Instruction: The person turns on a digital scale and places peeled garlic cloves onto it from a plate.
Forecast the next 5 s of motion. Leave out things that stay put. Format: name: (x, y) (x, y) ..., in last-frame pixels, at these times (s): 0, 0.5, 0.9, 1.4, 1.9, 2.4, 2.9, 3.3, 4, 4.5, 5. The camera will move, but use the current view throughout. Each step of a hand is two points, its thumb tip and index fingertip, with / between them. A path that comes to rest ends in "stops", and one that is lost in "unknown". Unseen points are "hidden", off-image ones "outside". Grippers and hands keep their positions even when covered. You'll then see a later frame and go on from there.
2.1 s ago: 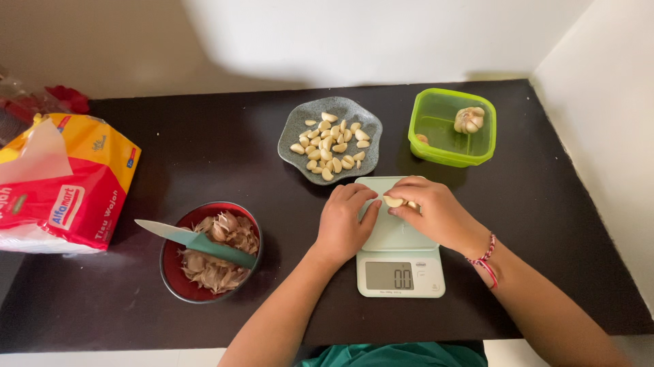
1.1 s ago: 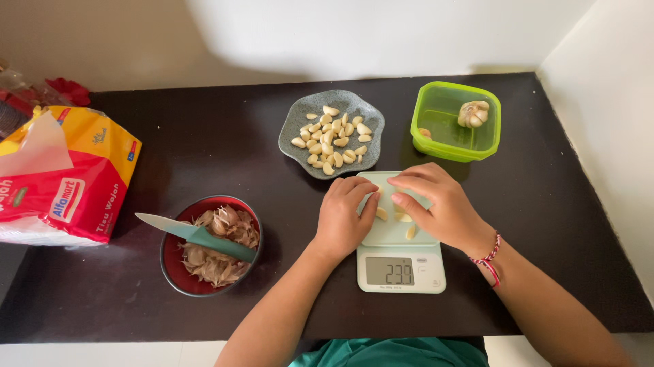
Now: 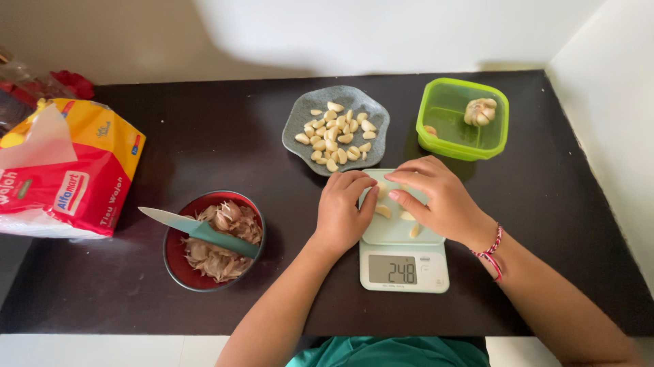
handful of peeled garlic cloves: hidden (336, 151) (333, 137) (335, 141) (354, 140) (397, 191) stops
handful of peeled garlic cloves: hidden hidden hidden hidden hidden (333, 117) (333, 117) (333, 117) (333, 117) (333, 117) (329, 131)
left hand: (375, 188)/(374, 183) (337, 177)/(329, 162) (333, 171)/(325, 150) (333, 167)/(326, 149) (347, 172)/(342, 154) (382, 193)/(381, 180) (381, 192)/(380, 182) (380, 192)/(379, 183) (339, 170)/(336, 156) (327, 156)/(315, 142) (334, 160)/(314, 130)
right hand: (392, 191)/(387, 179) (341, 165)/(329, 135) (337, 156)/(313, 140) (337, 155)/(325, 147) (353, 149)/(349, 142) (398, 199)/(388, 191) (429, 183)/(418, 181) (427, 192)/(407, 176) (402, 165)/(386, 152) (329, 150)/(323, 119) (333, 154)/(326, 120)

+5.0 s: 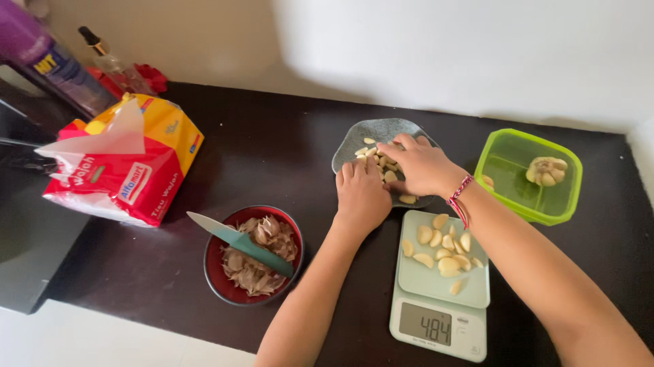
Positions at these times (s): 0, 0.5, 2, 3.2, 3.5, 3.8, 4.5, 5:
handful of peeled garlic cloves: (387, 164) (387, 172) (450, 230) (444, 241) stops
left hand: (385, 192)/(370, 159) (380, 182)/(377, 167) (440, 236)/(450, 209) (401, 239)/(420, 229) (401, 252)/(421, 237) (412, 248)/(426, 241) (411, 222)/(428, 221) (372, 188)/(370, 180)
right hand: (386, 187)/(384, 151) (385, 181)/(376, 161) (454, 241)/(449, 216) (487, 247)/(469, 223) (494, 251)/(471, 221) (482, 253)/(463, 222) (479, 241)/(462, 213) (435, 212)/(421, 192)

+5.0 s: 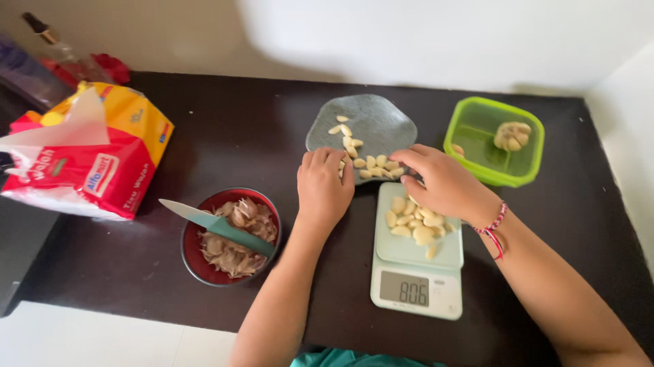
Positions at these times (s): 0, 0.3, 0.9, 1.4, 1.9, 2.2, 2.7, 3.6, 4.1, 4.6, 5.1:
handful of peeled garlic cloves: (360, 158) (351, 153) (350, 159) (363, 162) (360, 157) (362, 145) (416, 194) (416, 213) stops
left hand: (346, 164)/(344, 157) (346, 170)/(339, 154) (336, 165)/(336, 145) (352, 172)/(348, 159) (353, 174)/(350, 165) (356, 173)/(352, 163) (418, 215)/(407, 213) (404, 206)/(384, 215) (404, 204)/(385, 212) (400, 198)/(386, 207) (371, 184)/(387, 174)
right hand: (408, 182)/(393, 164) (357, 157)/(350, 138) (348, 167)/(352, 155) (356, 173)/(351, 152) (363, 161)/(355, 160) (366, 144)/(364, 149) (419, 200)/(412, 195) (432, 199)/(426, 194) (432, 200)/(424, 196) (449, 211)/(445, 213) (439, 186)/(408, 177)

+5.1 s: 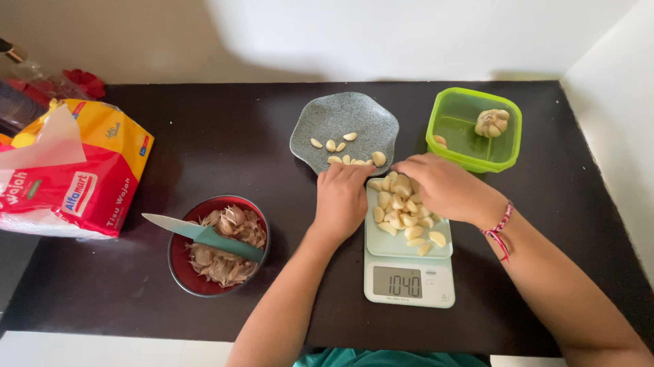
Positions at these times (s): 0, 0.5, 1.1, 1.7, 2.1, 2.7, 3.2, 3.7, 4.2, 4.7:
peeled garlic clove: (437, 239) (437, 239) (437, 239) (437, 239) (437, 239) (437, 239) (437, 239) (431, 237) (428, 217) (411, 198)
left hand: (358, 182)/(373, 170) (365, 192)/(382, 181) (373, 191)/(387, 179) (369, 172)/(376, 161) (357, 170)/(361, 163) (373, 182)/(378, 172) (377, 185)/(384, 174) (377, 184)/(384, 174) (381, 187)/(386, 176) (382, 188)/(388, 177)
right hand: (426, 179)/(395, 172) (423, 180)/(401, 185) (400, 175)/(398, 178) (392, 177)/(396, 179) (381, 167)/(376, 154) (427, 192)/(425, 187) (445, 213)/(441, 212) (435, 238)/(439, 230) (426, 226)/(431, 209) (410, 203)/(414, 204)

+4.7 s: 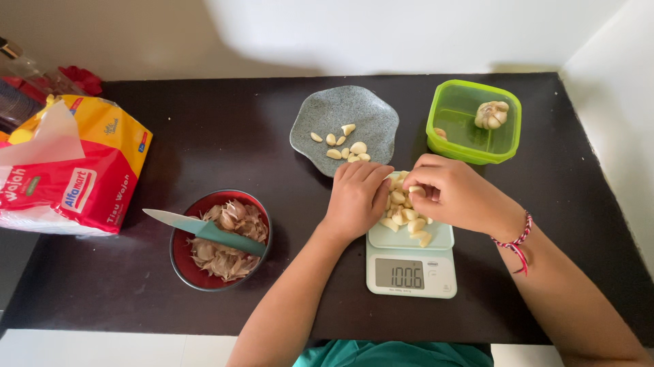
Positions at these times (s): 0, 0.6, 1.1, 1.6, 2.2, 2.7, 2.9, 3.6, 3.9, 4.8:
green plastic container: (474, 121) (474, 121) (474, 121) (474, 121) (474, 121) (474, 121) (474, 121) (473, 126) (444, 134) (442, 135)
unpeeled garlic bulb: (492, 114) (492, 114) (492, 114) (492, 114) (492, 114) (492, 114) (492, 114) (492, 114) (492, 114) (445, 116)
peeled garlic clove: (416, 191) (389, 158) (353, 150) stops
left hand: (387, 181)/(392, 170) (361, 167)/(357, 145) (365, 173)/(355, 182) (367, 198)/(360, 202) (367, 200)/(373, 203) (366, 199)/(368, 185) (367, 200)/(368, 187) (367, 187)/(365, 186) (374, 181)/(371, 178) (421, 143)/(423, 146)
right hand: (415, 195)/(419, 196) (393, 169)/(385, 152) (403, 162)/(398, 160) (451, 193)/(439, 171) (457, 203)/(439, 171) (459, 199)/(446, 173) (458, 197)/(443, 175) (450, 170)/(447, 148) (427, 176)/(420, 161) (444, 143)/(431, 130)

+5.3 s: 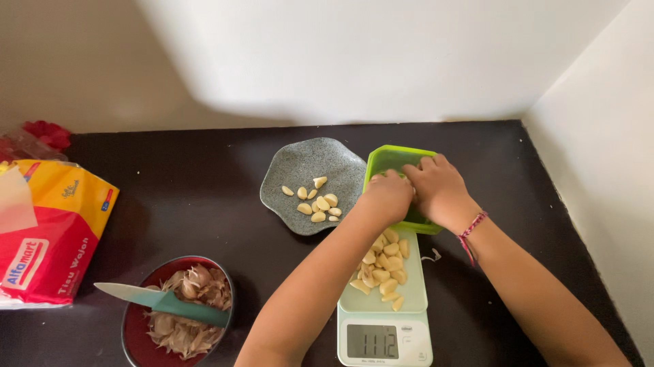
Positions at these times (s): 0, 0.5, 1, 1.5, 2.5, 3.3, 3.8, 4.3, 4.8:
digital kitchen scale: (382, 297) (382, 297) (382, 297) (382, 297) (382, 297) (385, 299) (376, 307) (371, 308) (383, 278)
unpeeled garlic bulb: (411, 188) (418, 184) (320, 257) (300, 292) (291, 287) stops
left hand: (400, 193)/(400, 186) (407, 187)/(405, 161) (353, 218)/(343, 198) (328, 266)/(314, 236) (345, 262)/(339, 253) (345, 267)/(342, 256) (327, 277)/(327, 249) (315, 282)/(314, 252) (326, 248)/(322, 219)
right hand: (413, 190)/(411, 178) (403, 184)/(429, 159) (341, 242)/(335, 200) (323, 273)/(311, 250) (397, 248)/(393, 242) (390, 260)/(403, 231) (390, 268)/(399, 234) (399, 271)/(400, 232) (428, 246)/(428, 211)

